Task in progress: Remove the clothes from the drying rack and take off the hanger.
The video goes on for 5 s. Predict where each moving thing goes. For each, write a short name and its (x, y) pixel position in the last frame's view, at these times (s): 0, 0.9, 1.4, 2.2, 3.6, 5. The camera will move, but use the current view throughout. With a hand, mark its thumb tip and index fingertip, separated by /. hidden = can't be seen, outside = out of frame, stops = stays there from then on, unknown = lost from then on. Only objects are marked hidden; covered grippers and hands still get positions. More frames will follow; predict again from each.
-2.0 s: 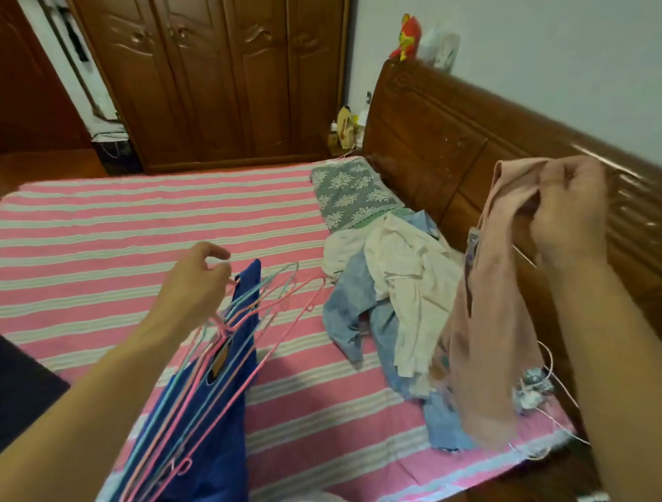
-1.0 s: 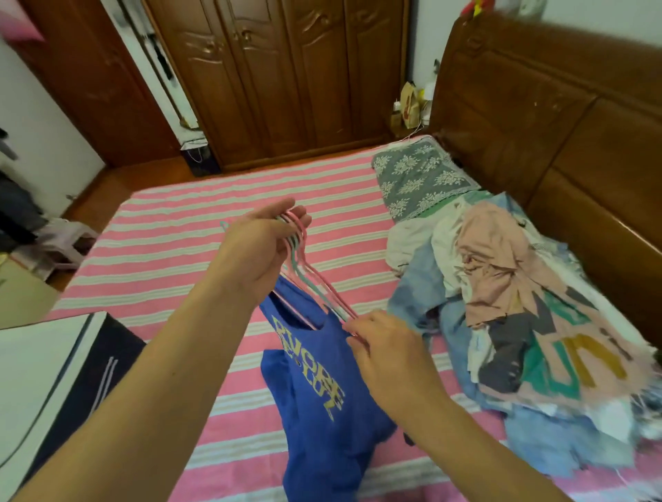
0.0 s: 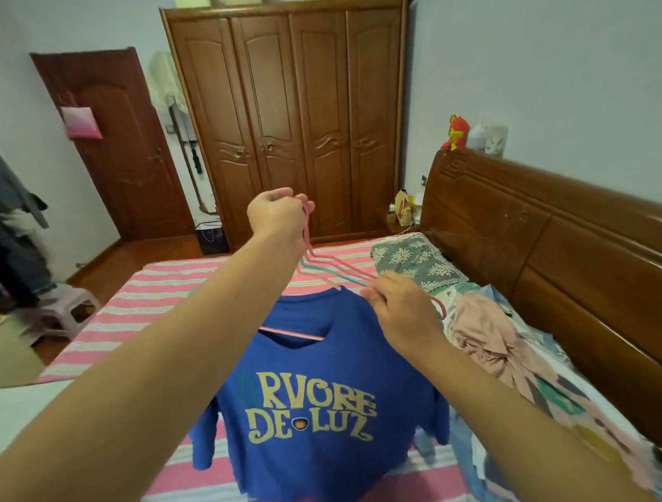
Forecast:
blue lettered T-shirt: (321, 398) (328, 419) (372, 473) (576, 360) outside hidden
bunch of pink and teal hangers: (323, 264) (294, 295) (279, 310) (346, 378) hidden hidden
right hand: (364, 288)/(370, 300) (410, 351)/(409, 370) (442, 381)/(436, 397) (566, 187)/(555, 193) outside unknown

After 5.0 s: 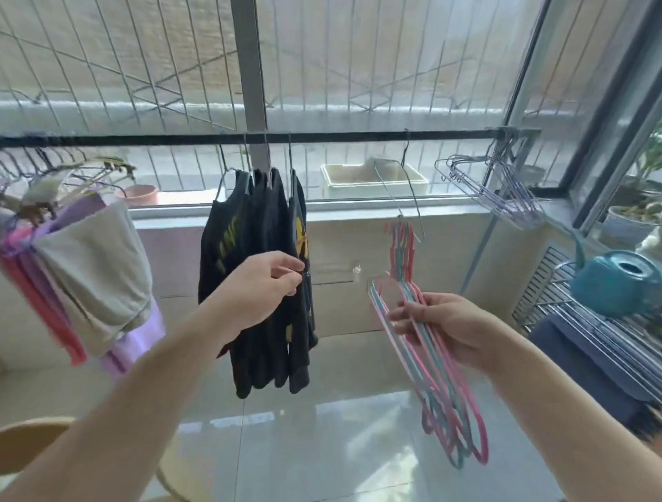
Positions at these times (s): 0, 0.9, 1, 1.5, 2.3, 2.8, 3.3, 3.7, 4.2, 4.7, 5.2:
bunch of pink and teal hangers: (426, 352) (372, 190) (373, 190) (371, 190) (360, 177) (360, 177) (360, 177) (360, 177) (360, 177) hidden hidden
bunch of blue, teal and pink hangers: (259, 174) (259, 174) (259, 174) (258, 171) (259, 179) (261, 174) (263, 179) (265, 167) (279, 331) hidden hidden
black T-shirt with golden graphic: (301, 279) (301, 279) (301, 279) (297, 272) (318, 300) (298, 301) (291, 284) (339, 293) (373, 394) hidden hidden
plain black T-shirt: (277, 290) (277, 290) (277, 290) (277, 290) (277, 290) (284, 275) hidden hidden hidden hidden hidden
black LANGUAGE T-shirt: (253, 248) (253, 248) (253, 248) (253, 248) (253, 248) (267, 286) hidden hidden hidden hidden hidden
black PROHIBIT T-shirt: (222, 254) (222, 254) (222, 254) (222, 254) (220, 259) (259, 263) (273, 258) (293, 251) (373, 386) outside hidden
left hand: (297, 272)/(307, 268) (302, 196)/(304, 191) (301, 197)/(304, 192) (300, 205)/(293, 186) (225, 191)/(219, 184) (271, 177)/(266, 176) (263, 180)/(271, 179) (271, 163)/(283, 174) (300, 319)/(310, 307) unknown
right hand: (406, 311)/(396, 312) (363, 176)/(357, 178) (364, 176)/(358, 179) (365, 184)/(363, 184) (298, 193)/(296, 186) (277, 201)/(284, 196) (263, 191)/(270, 188) (277, 190)/(270, 178) (353, 340)/(330, 337) outside unknown

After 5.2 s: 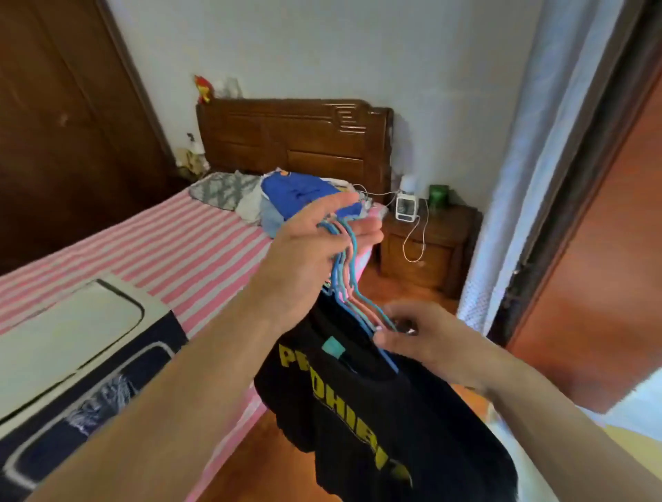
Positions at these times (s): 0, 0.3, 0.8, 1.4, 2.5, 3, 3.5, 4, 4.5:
bunch of blue, teal and pink hangers: (352, 295) (291, 185) (224, 132) (218, 157) (269, 147) (275, 143) (280, 132) (274, 138) (275, 170)
black T-shirt with golden graphic: hidden hidden (310, 186) (302, 196) (321, 150) (321, 144) stops
plain black T-shirt: hidden hidden hidden hidden hidden hidden hidden (297, 143) (302, 175)
black PROHIBIT T-shirt: (362, 419) (305, 284) (247, 215) (246, 212) (284, 189) (292, 186) (296, 175) (297, 180) (295, 207)
left hand: (349, 242)/(357, 201) (281, 145)/(286, 114) (201, 100)/(202, 85) (201, 127)/(201, 120) (247, 132)/(248, 127) (261, 131)/(258, 126) (265, 119)/(262, 112) (255, 125)/(251, 118) (249, 164)/(246, 157)
right hand: (372, 336)/(373, 336) (331, 214)/(332, 218) (272, 140)/(274, 144) (306, 160)/(309, 164) (276, 105)/(273, 104) (287, 153)/(283, 155) (283, 144)/(283, 143) (297, 138)/(300, 142) (304, 180)/(304, 180)

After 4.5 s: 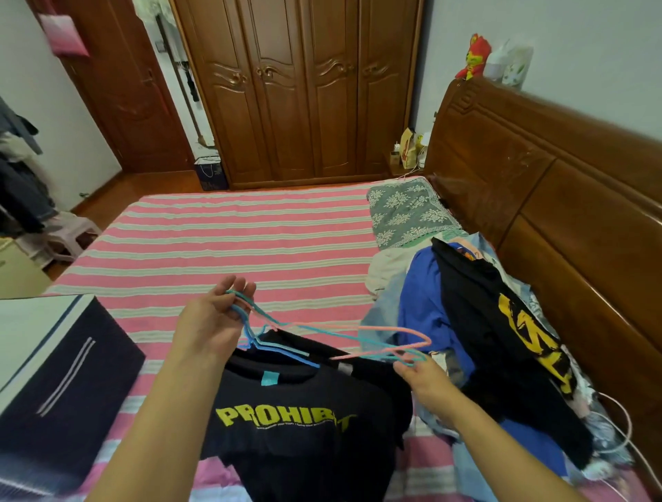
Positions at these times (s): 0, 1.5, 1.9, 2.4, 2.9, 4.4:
bunch of blue, teal and pink hangers: (295, 336) (331, 322) (313, 315) (302, 328) (299, 330) (161, 342)
plain black T-shirt: (372, 378) (510, 311) (456, 326) stops
black LANGUAGE T-shirt: hidden hidden hidden (207, 307) (190, 346) (237, 368)
black PROHIBIT T-shirt: (300, 430) (308, 391) (306, 398) (316, 426) (316, 432) hidden
left hand: (231, 301)/(239, 282) (302, 251)/(317, 240) (278, 257)/(288, 236) (283, 279)/(302, 244) (270, 276)/(272, 250) (199, 252)/(206, 254)
right hand: (395, 369)/(392, 371) (537, 93)/(532, 101) (366, 301)/(359, 307) (333, 356)/(327, 350) (349, 346)/(352, 351) (363, 314)/(367, 323)

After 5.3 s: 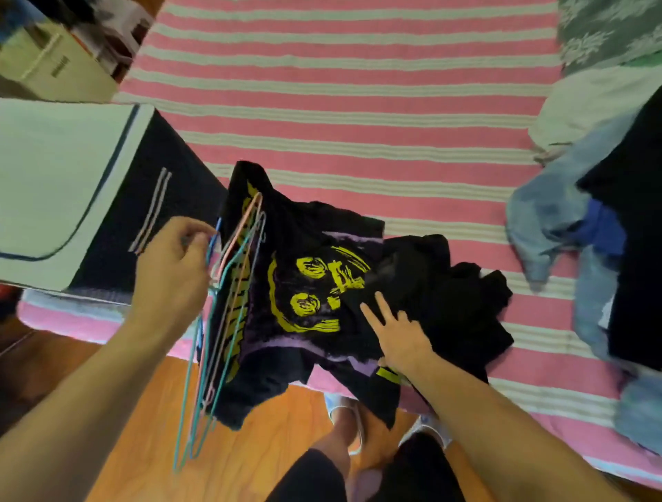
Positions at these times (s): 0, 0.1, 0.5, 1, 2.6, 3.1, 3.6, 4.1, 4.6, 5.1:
bunch of blue, teal and pink hangers: (219, 316) (222, 317) (239, 274) (501, 234) hidden hidden outside outside (651, 243) outside
black LANGUAGE T-shirt: (372, 300) (360, 302) (398, 331) hidden hidden hidden hidden hidden hidden hidden
black PROHIBIT T-shirt: (248, 207) (246, 210) (242, 357) (428, 326) hidden outside outside hidden (644, 242) (644, 242)
left hand: (204, 234)/(215, 231) (206, 242)/(217, 240) (268, 178)/(287, 176) (493, 6)/outside unknown
right hand: (380, 356)/(368, 299) (385, 337)/(366, 298) outside/(639, 321) unknown

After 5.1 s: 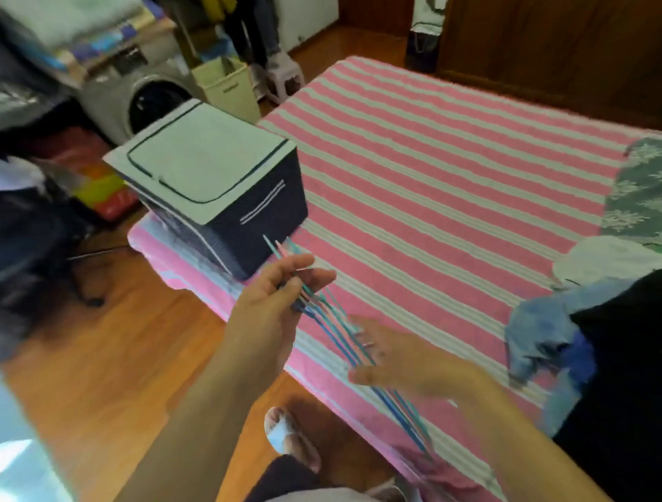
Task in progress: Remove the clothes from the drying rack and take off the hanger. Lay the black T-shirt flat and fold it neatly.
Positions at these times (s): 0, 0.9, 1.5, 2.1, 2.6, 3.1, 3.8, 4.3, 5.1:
bunch of blue, teal and pink hangers: (346, 340) outside hidden hidden hidden hidden hidden hidden hidden
left hand: (303, 281)/(311, 264) outside unknown
right hand: (344, 370)/(343, 315) outside outside unknown

